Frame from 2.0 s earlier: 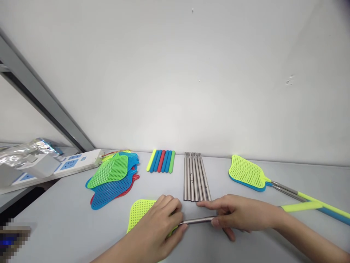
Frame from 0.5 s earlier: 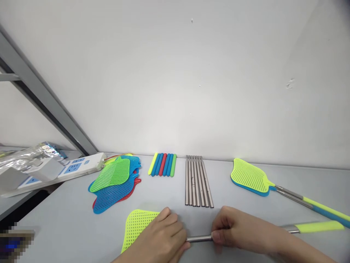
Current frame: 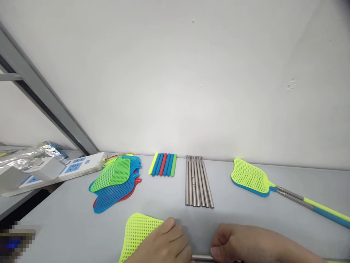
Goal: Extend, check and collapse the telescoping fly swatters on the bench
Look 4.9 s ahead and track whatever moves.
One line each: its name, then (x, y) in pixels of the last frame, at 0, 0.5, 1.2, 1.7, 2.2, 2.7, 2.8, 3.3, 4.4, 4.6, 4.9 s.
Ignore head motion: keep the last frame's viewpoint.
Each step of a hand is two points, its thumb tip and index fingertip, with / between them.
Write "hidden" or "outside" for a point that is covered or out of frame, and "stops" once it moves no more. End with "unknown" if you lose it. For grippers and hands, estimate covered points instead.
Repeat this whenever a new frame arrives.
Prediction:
neon yellow telescoping fly swatter: (207, 258) (144, 237) (207, 215) (207, 217) (209, 231) (211, 249) (211, 251) (207, 233) (222, 202) (221, 205) (221, 208)
left hand: (196, 254)/(180, 260) (196, 254)/outside (181, 216)/(172, 224) (179, 218)/(174, 229) (179, 225)/(178, 239) (193, 244)/(183, 253) (194, 244)/(183, 256) (189, 236)/(184, 247) (175, 195)/(181, 195) (175, 197)/(181, 198) (176, 198)/(181, 198)
right hand: (217, 258)/outside (214, 262)/outside (216, 220)/(222, 232) (216, 219)/(226, 234) (225, 237)/(232, 240) (225, 253)/(236, 259) (226, 257)/(235, 262) (215, 235)/(221, 254) (233, 204)/(238, 213) (232, 207)/(237, 219) (228, 210)/(241, 225)

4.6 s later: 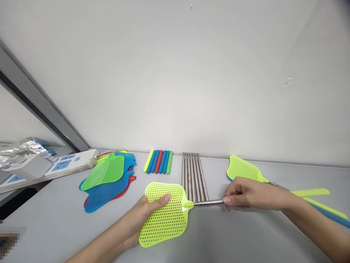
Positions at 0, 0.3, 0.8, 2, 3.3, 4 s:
neon yellow telescoping fly swatter: (217, 202) (216, 205) (214, 210) (214, 205) (207, 229) (206, 221)
left hand: (170, 195)/(177, 195) (171, 195)/(176, 196) (172, 198)/(177, 197) (171, 196)/(179, 196) (179, 212)/(181, 206) (176, 203)/(182, 201)
right hand: (227, 203)/(232, 215) (224, 206)/(235, 221) (217, 210)/(232, 224) (219, 210)/(235, 215) (209, 227)/(227, 247) (210, 218)/(213, 231)

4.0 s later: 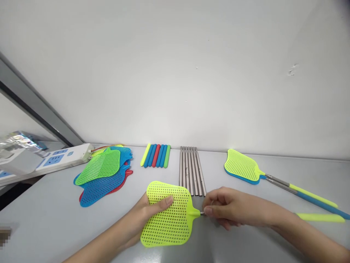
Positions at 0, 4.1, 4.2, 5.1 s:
neon yellow telescoping fly swatter: (202, 213) (218, 190) (218, 189) (216, 197)
left hand: (173, 197)/(179, 194) (161, 185)/(167, 183) stops
right hand: (206, 211)/(210, 223) (250, 191)/(270, 196) (249, 192)/(268, 197) (235, 205)/(243, 212)

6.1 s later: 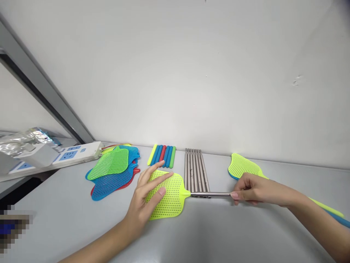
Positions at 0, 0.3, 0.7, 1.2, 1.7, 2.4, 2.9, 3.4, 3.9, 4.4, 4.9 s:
left hand: (163, 187)/(172, 175) (164, 185)/(174, 178) (164, 183)/(173, 182) (162, 178)/(169, 175) (155, 174)/(162, 171) (153, 170)/(157, 164) (158, 170)/(159, 170) (158, 169)/(158, 170) (157, 168)/(155, 173) (156, 170)/(154, 175) (157, 172)/(154, 176)
right hand: (233, 197)/(239, 209) (233, 196)/(239, 210) (231, 196)/(239, 213) (229, 197)/(239, 214) (230, 197)/(238, 211) (231, 197)/(238, 211) (231, 197)/(236, 210) (230, 196)/(237, 211) (233, 198)/(238, 210) (243, 196)/(250, 202) (242, 196)/(253, 202)

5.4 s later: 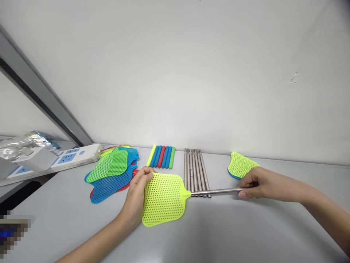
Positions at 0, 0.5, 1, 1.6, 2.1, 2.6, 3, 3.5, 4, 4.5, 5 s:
neon yellow telescoping fly swatter: (222, 191) (222, 192) (220, 195) (220, 198) (219, 199) (220, 203) (220, 203) (219, 200) (220, 201) (219, 201) (217, 202)
left hand: (155, 173)/(154, 178) (156, 173)/(154, 178) (160, 176)/(158, 178) (166, 180)/(160, 180) (168, 179)/(160, 180) (170, 180)/(162, 182) (170, 180)/(162, 182) (169, 179)/(161, 181) (169, 179)/(162, 181) (167, 178)/(163, 177) (168, 179)/(164, 179)
right hand: (241, 195)/(259, 197) (242, 196)/(261, 198) (241, 199)/(260, 194) (241, 204)/(251, 213) (239, 206)/(253, 214) (234, 209)/(241, 222) (227, 197)/(243, 220) (225, 199)/(239, 215) (225, 192)/(239, 216) (225, 195)/(236, 216) (223, 199)/(234, 218)

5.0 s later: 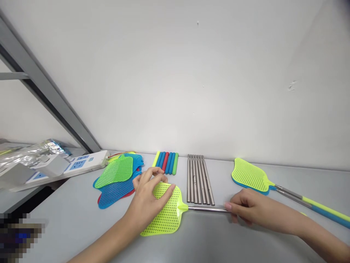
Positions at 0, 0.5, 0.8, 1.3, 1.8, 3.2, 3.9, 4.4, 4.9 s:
neon yellow telescoping fly swatter: (220, 210) (219, 210) (218, 207) (218, 204) (219, 202) (219, 203) (220, 199) (222, 197) (224, 197)
left hand: (172, 185)/(168, 185) (175, 192)/(172, 188) (177, 195)/(177, 186) (177, 198)/(182, 192) (179, 203)/(180, 195) (179, 215)/(180, 223) (178, 211)/(187, 212) (177, 212)/(182, 221) (174, 207)/(171, 222)
right hand: (227, 206)/(238, 227) (225, 207)/(236, 227) (226, 205)/(234, 223) (225, 204)/(233, 220) (227, 201)/(231, 217) (227, 200)/(232, 217) (228, 195)/(233, 214) (229, 195)/(235, 213) (232, 193)/(236, 211)

